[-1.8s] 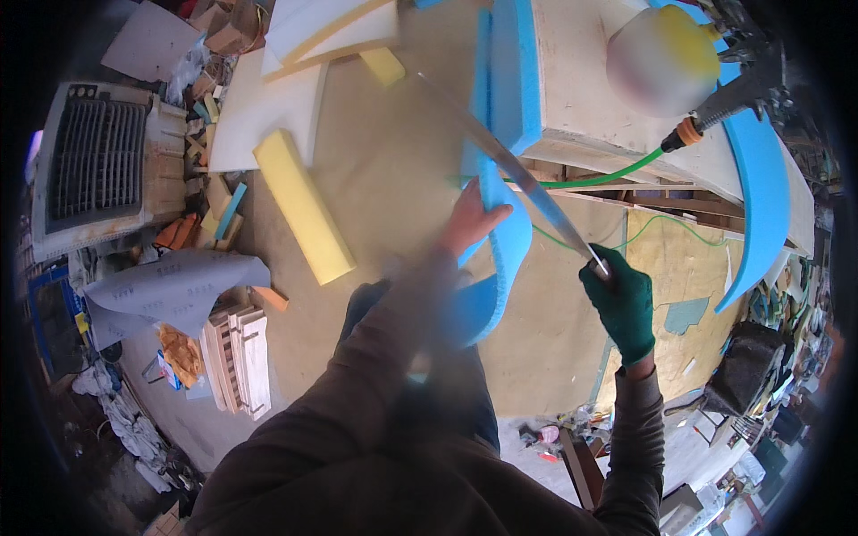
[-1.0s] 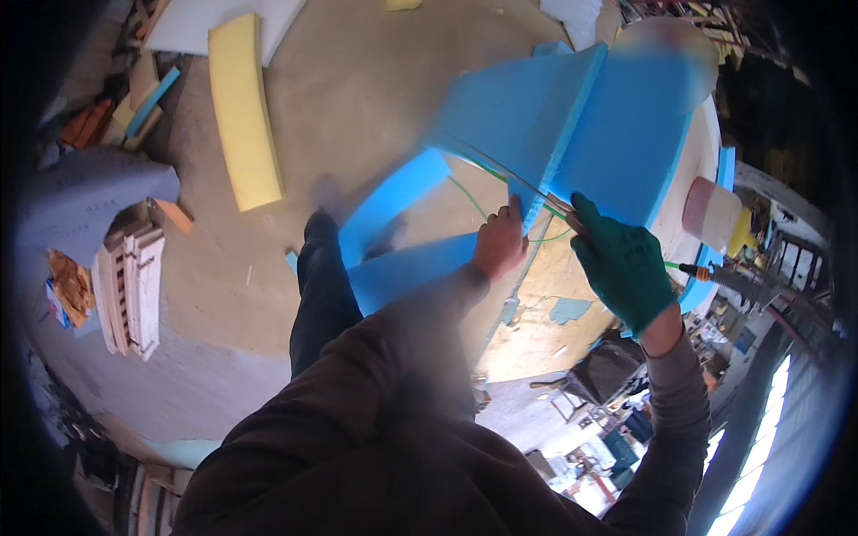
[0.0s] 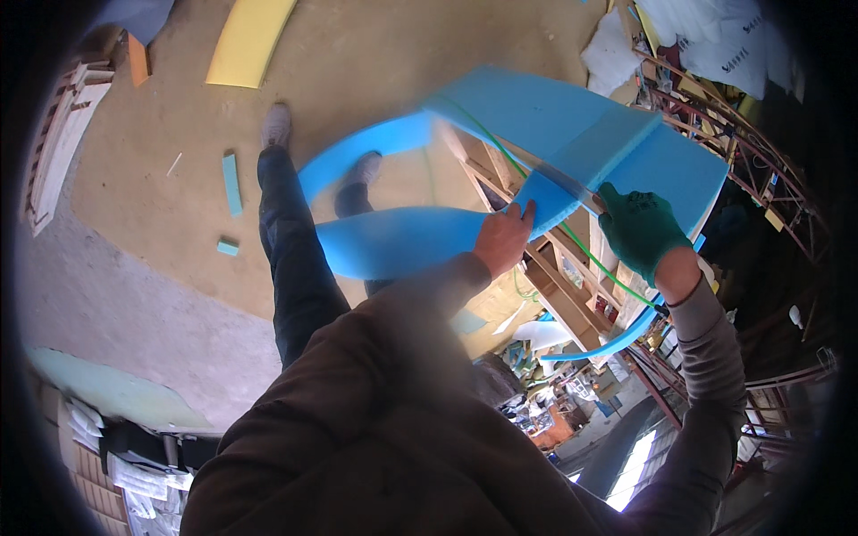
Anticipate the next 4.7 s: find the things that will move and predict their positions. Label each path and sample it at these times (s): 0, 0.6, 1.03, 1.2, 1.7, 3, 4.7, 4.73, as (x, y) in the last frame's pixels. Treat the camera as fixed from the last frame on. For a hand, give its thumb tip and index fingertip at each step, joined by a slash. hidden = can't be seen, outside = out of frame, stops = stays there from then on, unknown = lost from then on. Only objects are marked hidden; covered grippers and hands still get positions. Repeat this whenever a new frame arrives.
cleaver with wooden handle: (552, 174) (533, 161) (550, 174) (541, 165) (546, 166) hidden (538, 101) (541, 104)
long blue foam strip: (399, 243) (399, 242) (398, 238) (401, 233) (384, 237) (400, 453) (354, 281) (354, 281)
left hand: (516, 230)/(528, 204) (512, 235)/(527, 206) (515, 223)/(522, 201) (514, 221)/(521, 200) (486, 243)/(495, 224) outside (670, 210)/(659, 234) (667, 208)/(655, 234)
right hand: (610, 214)/(608, 201) (569, 186)/(572, 180) (602, 208)/(600, 204) (584, 193)/(583, 189) (588, 206)/(585, 195) (248, 413)/(249, 410) (580, 51)/(568, 54) (586, 55)/(572, 58)

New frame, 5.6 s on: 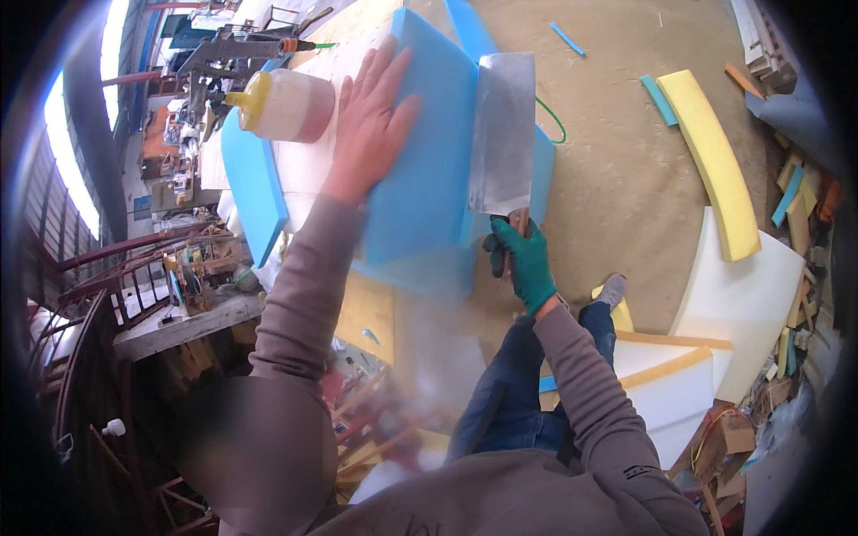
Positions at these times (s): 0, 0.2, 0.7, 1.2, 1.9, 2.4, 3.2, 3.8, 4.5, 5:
cleaver with wooden handle: (504, 150) (500, 146) (500, 141) (500, 131) (498, 108) (496, 110) (493, 180) (484, 284) (654, 273) (524, 90)
right hand: (499, 224)/(498, 222) (496, 218)/(496, 217) (498, 213)/(496, 210) (498, 197)/(498, 197) (494, 157)/(491, 164) (492, 153)/(489, 160) (482, 255)/(485, 252) (476, 367)/(481, 362) (648, 342)/(639, 345) (695, 188)/(680, 114)

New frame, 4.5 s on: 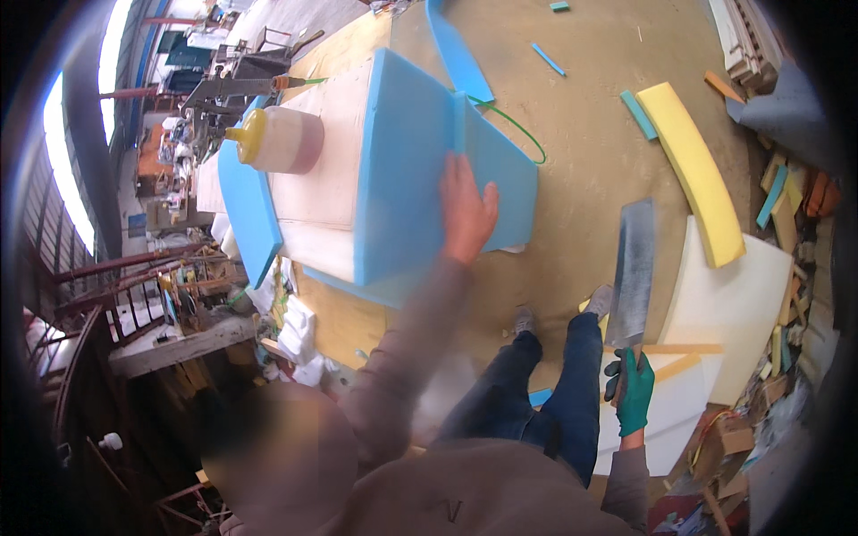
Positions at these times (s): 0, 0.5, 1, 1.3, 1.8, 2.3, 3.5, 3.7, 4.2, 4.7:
cleaver with wooden handle: (631, 285) (493, 126) (347, 229) (349, 209) stops
short narrow blue foam strip: hidden hidden hidden (485, 154) (487, 215) (494, 205) (469, 377) (533, 462) (615, 57) (559, 51)
left hand: (489, 190)/(463, 158) (512, 182)/(484, 158) (523, 170)/(499, 154) (524, 163)/(501, 154) (518, 170)/(507, 170) (495, 191)/(500, 193) (512, 171)/(503, 173) (504, 166)/(498, 168) (477, 173)/(483, 174) (461, 223)/(468, 215)
right hand: (629, 352)/(621, 355) (656, 202)/(638, 134) (436, 234)/(418, 219) (476, 113)/(462, 105) (467, 129)/(473, 134) (515, 124)/(507, 116) (570, 420)/(549, 423) (565, 380)/(545, 390) (636, 46)/(636, 40) (465, 127)/(474, 146)

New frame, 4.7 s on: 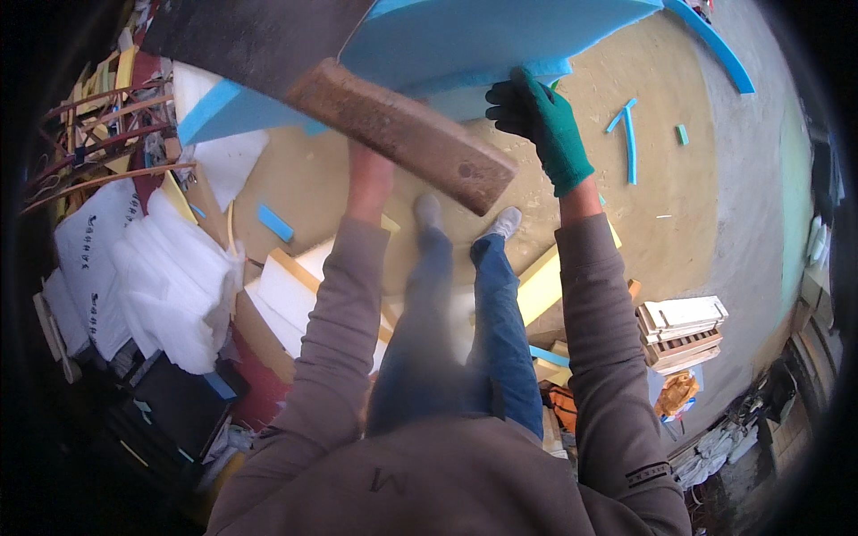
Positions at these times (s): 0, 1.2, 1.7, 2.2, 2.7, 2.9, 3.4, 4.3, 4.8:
left hand: (386, 101)/(403, 99) (452, 81)/(465, 84) (484, 96)/(482, 95) (482, 97)/(485, 95) (489, 96)/(490, 96) (485, 98)/(486, 99) (476, 89)/(476, 86) (493, 85)/(494, 80) (490, 80)/(499, 81)
right hand: (523, 73)/(498, 82) (504, 81)/(490, 77) (521, 89)/(514, 87) (528, 76)/(529, 67) (530, 77)/(529, 69) (511, 80)/(516, 67) (520, 73)/(519, 61) (529, 72)/(532, 54) (553, 67)/(563, 50)

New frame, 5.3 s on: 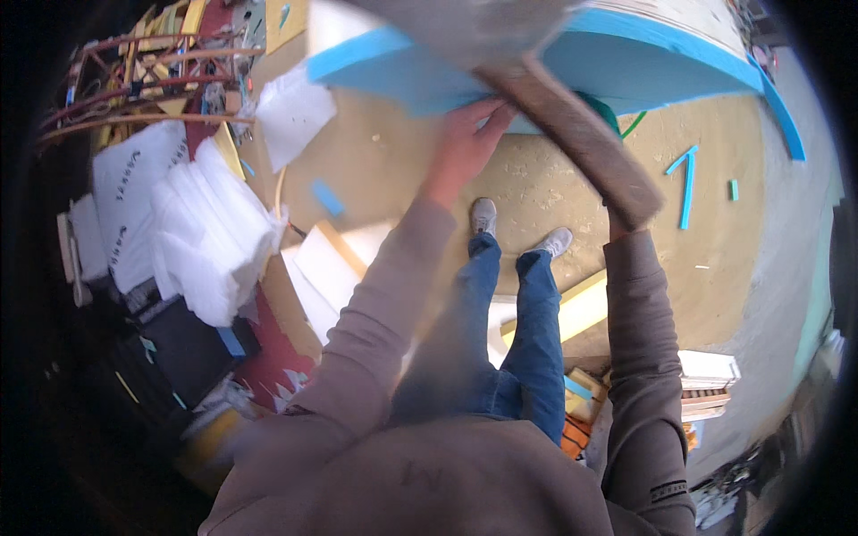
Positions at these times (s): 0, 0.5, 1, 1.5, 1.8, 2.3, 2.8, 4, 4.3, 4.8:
cleaver with wooden handle: (476, 27) (476, 27) (476, 27) (476, 27) (476, 27) (476, 27) (476, 27) (476, 27) (476, 27) (423, 27)
left hand: (509, 114)/(514, 107) (455, 121)/(437, 118) (460, 102)/(448, 101) (479, 118)/(485, 110) (497, 102)/(505, 95) (436, 119)/(453, 115) (497, 121)/(504, 114) (514, 144)/(524, 133) (489, 159)/(512, 144) (527, 109)/(544, 120)
right hand: (556, 116)/(542, 107) (503, 108)/(486, 116) (493, 112)/(484, 112) (538, 124)/(523, 116) (553, 102)/(534, 98) (584, 118)/(570, 111) (573, 126)/(565, 115) (705, 166)/(675, 149) (674, 167)/(658, 142) unknown

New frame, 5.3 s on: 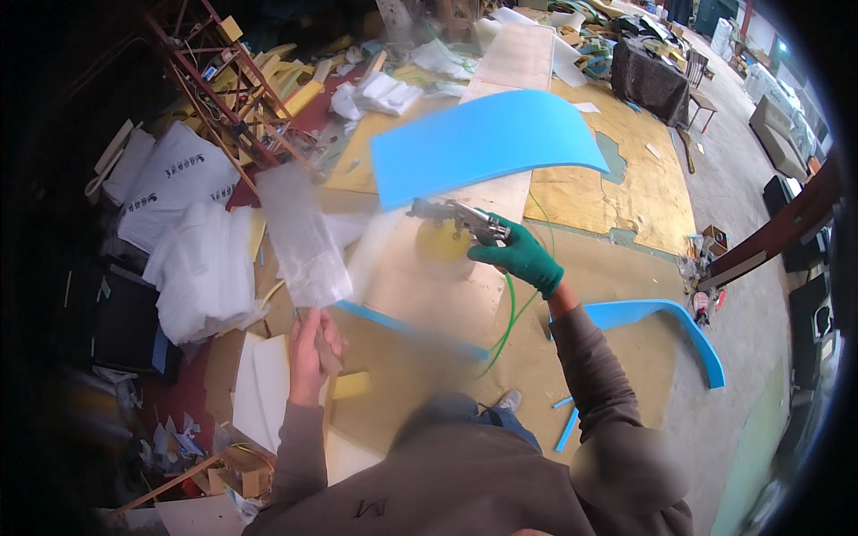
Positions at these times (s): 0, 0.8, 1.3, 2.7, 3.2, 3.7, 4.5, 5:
cleaver with wooden handle: (306, 248) (451, 132) (457, 99) (397, 287) (404, 276) (404, 276) (404, 276) hidden
glue spray gun with yellow-lidded canister: (449, 233) (632, 248) (664, 233) (632, 128) (636, 126) (641, 126) (648, 104) (625, 63)
wide curved blue foam sheet: (485, 142) (485, 142) (485, 142) (485, 142) (485, 142) (510, 105) (535, 35) (423, 56)
left hand: (314, 309)/(326, 317) (464, 159)/(462, 165) (481, 119)/(480, 128) (442, 310)/(450, 326) (491, 223)/(485, 235) (499, 126)/(483, 136) (531, 59)/(537, 60) (477, 120)/(457, 119)
right hand: (472, 255)/(468, 210) (647, 260)/(651, 241) (679, 240)/(677, 230) (656, 138)/(646, 118) (657, 133)/(649, 119) (659, 123)/(653, 116) (662, 95)/(655, 96) (627, 58)/(620, 53)

